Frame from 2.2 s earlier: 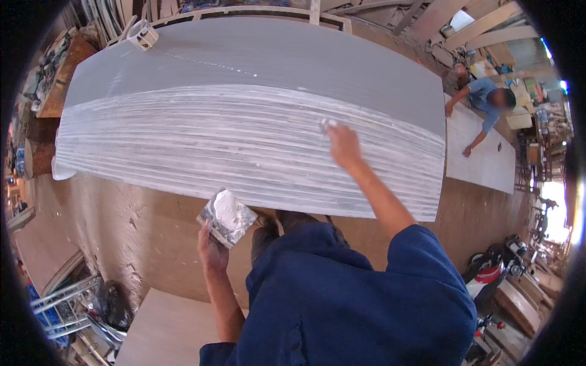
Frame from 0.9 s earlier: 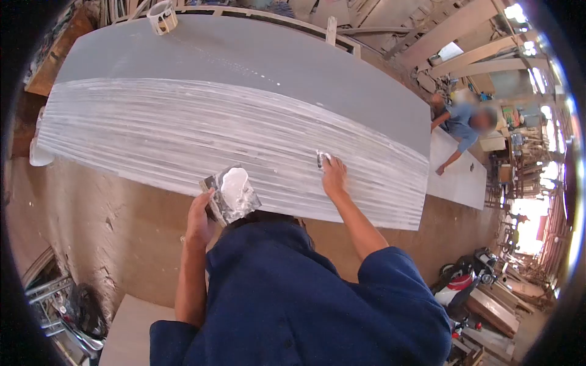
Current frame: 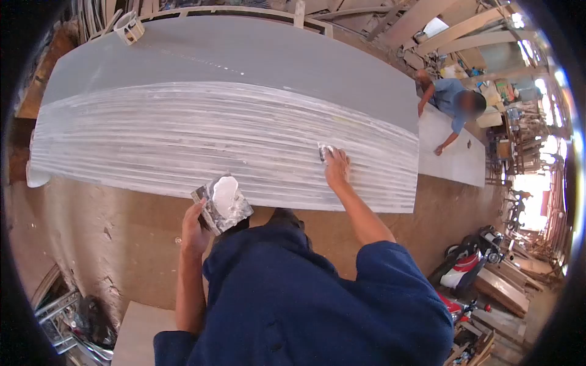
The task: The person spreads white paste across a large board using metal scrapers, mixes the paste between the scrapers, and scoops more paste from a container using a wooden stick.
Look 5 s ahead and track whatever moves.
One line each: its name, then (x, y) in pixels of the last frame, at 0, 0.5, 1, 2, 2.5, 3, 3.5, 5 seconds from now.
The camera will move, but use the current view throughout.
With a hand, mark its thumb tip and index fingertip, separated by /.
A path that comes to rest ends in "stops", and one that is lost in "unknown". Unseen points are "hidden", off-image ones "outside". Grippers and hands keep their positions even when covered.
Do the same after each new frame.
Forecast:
wide metal scraper: (223, 205) (228, 205) (221, 204) (218, 204) (219, 204) (215, 199) (209, 194) (79, 182)
narrow metal scraper: (326, 153) (256, 158) (201, 176) (198, 179) (202, 177) (198, 173) (188, 174) (70, 128)
left hand: (201, 201)/(211, 198) (208, 205)/(220, 201) (202, 213)/(210, 204) (200, 216)/(208, 203) (200, 214)/(209, 204) (197, 211)/(206, 197) (198, 211)/(203, 196) (74, 194)/(72, 173)
right hand: (333, 163)/(326, 149) (256, 162)/(255, 158) (242, 122)/(233, 119) (267, 117)/(253, 120) (299, 129)/(284, 132) (269, 202)/(257, 188) (253, 211)/(234, 198) (77, 135)/(69, 129)

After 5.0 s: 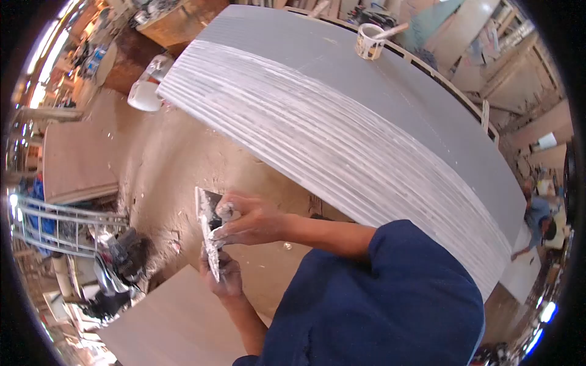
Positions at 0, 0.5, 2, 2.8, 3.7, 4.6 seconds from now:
wide metal scraper: (211, 249) (210, 181) (154, 108) (168, 74) (177, 75) (157, 111)
narrow metal scraper: (211, 207) (216, 138) (165, 98) (169, 64) (207, 116) (180, 150)
left hand: (200, 253)/(205, 240) (188, 180)/(200, 167) (146, 105)/(156, 107) (161, 70)/(171, 69) (177, 67)/(186, 72) (157, 102)/(164, 110)
right hand: (226, 240)/(218, 237) (231, 134)/(221, 140) (163, 97)/(167, 94) (175, 74)/(164, 68) (201, 119)/(211, 117) (177, 153)/(184, 152)

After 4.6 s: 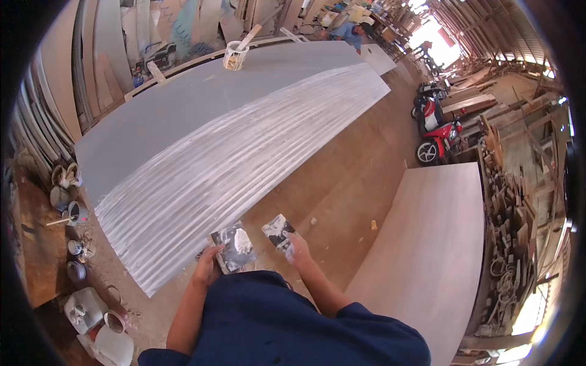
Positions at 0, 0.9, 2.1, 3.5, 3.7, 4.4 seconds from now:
wide metal scraper: (233, 248) (250, 274) (165, 288) (183, 272) (183, 273) (161, 267)
narrow metal scraper: (279, 233) (292, 260) (185, 277) (205, 263) (205, 263) (182, 259)
left hand: (221, 244)/(232, 240) (237, 273)/(247, 268) (153, 285)/(165, 283) (169, 271)/(178, 270) (168, 273)/(178, 270) (133, 274)/(156, 252)
right hand: (286, 233)/(283, 228) (296, 259)/(292, 254) (205, 278)/(183, 280) (230, 269)/(202, 268) (224, 270)/(200, 267) (185, 264)/(182, 252)

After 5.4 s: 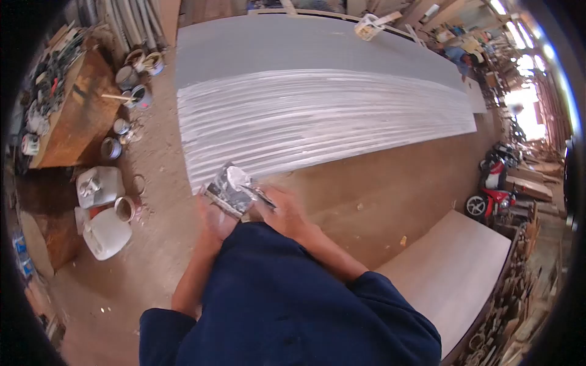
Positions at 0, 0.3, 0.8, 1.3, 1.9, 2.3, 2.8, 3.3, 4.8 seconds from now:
wide metal scraper: (229, 190) (231, 193) (240, 185) (244, 173) (183, 201) (145, 218) (141, 211) (158, 199) (190, 183)
narrow metal scraper: (259, 195) (264, 193) (264, 177) (264, 168) (211, 135) (182, 147) (190, 150) (210, 144) (274, 135)
left hand: (200, 185)/(230, 172) (200, 191)/(229, 177) (209, 183)/(239, 167) (229, 172)/(248, 163) (156, 203)/(184, 187) (124, 231)/(141, 209) (119, 224)/(137, 201) (133, 214)/(154, 194) (159, 190)/(187, 172)
right hand: (258, 201)/(255, 187) (261, 198)/(259, 184) (264, 180)/(270, 173) (259, 171)/(264, 161) (213, 136)/(215, 126) (188, 149)/(184, 147) (197, 150)/(194, 149) (216, 145)/(213, 144) (282, 139)/(273, 131)

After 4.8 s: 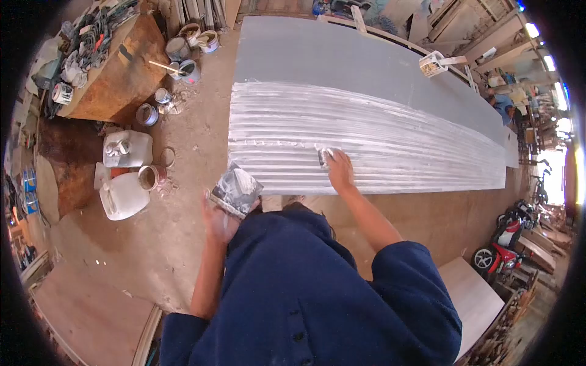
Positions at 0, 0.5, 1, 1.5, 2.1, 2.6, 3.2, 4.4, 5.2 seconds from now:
wide metal scraper: (235, 191) (265, 195) (295, 202) (289, 217) (268, 284) (326, 247) (363, 218) (284, 273) (288, 272)
narrow metal scraper: (325, 157) (347, 157) (364, 157) (328, 190) (232, 146) (345, 152) (395, 199) (254, 267) (259, 266)
left hand: (202, 192)/(234, 178) (232, 198)/(260, 183) (263, 200)/(293, 188) (265, 212)/(285, 204) (251, 296)/(256, 279) (309, 262)/(315, 245) (341, 230)/(351, 211) (270, 292)/(271, 274) (277, 291)/(275, 275)
right hand: (332, 163)/(326, 153) (353, 163)/(348, 153) (370, 161)/(364, 152) (329, 194)/(325, 186) (240, 140)/(232, 143) (353, 146)/(346, 150) (395, 200)/(396, 202) (253, 142)/(239, 138) (254, 137)/(238, 139)

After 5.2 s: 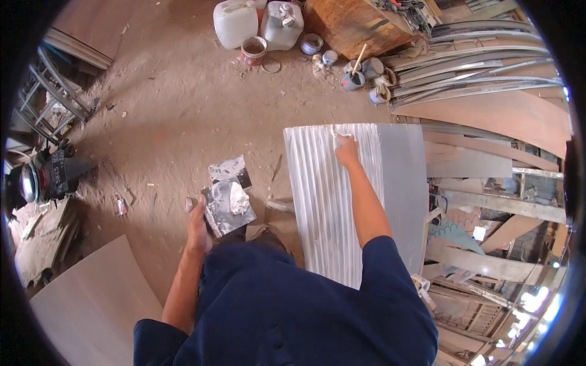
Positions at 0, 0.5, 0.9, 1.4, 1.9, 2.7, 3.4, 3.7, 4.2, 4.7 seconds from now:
wide metal scraper: (228, 207) (247, 233) (260, 252) (276, 274) (281, 292) (295, 299) (322, 320) (312, 331) (328, 340) (338, 354)
narrow metal scraper: (230, 171) (247, 200) (262, 221) (281, 245) (287, 268) (310, 277) (335, 306) (322, 319) (343, 332) (357, 349)
left hand: (201, 198)/(219, 192) (219, 225)/(238, 219) unknown
right hand: (340, 149)/(335, 135) (344, 168)/(338, 154) (350, 194)/(340, 181) (353, 232)/(344, 219) (354, 263)/(346, 252) (353, 294)/(348, 285) (313, 344)/(326, 332) (304, 346)/(314, 338) (317, 360)/(329, 356) (353, 355)/(354, 348)

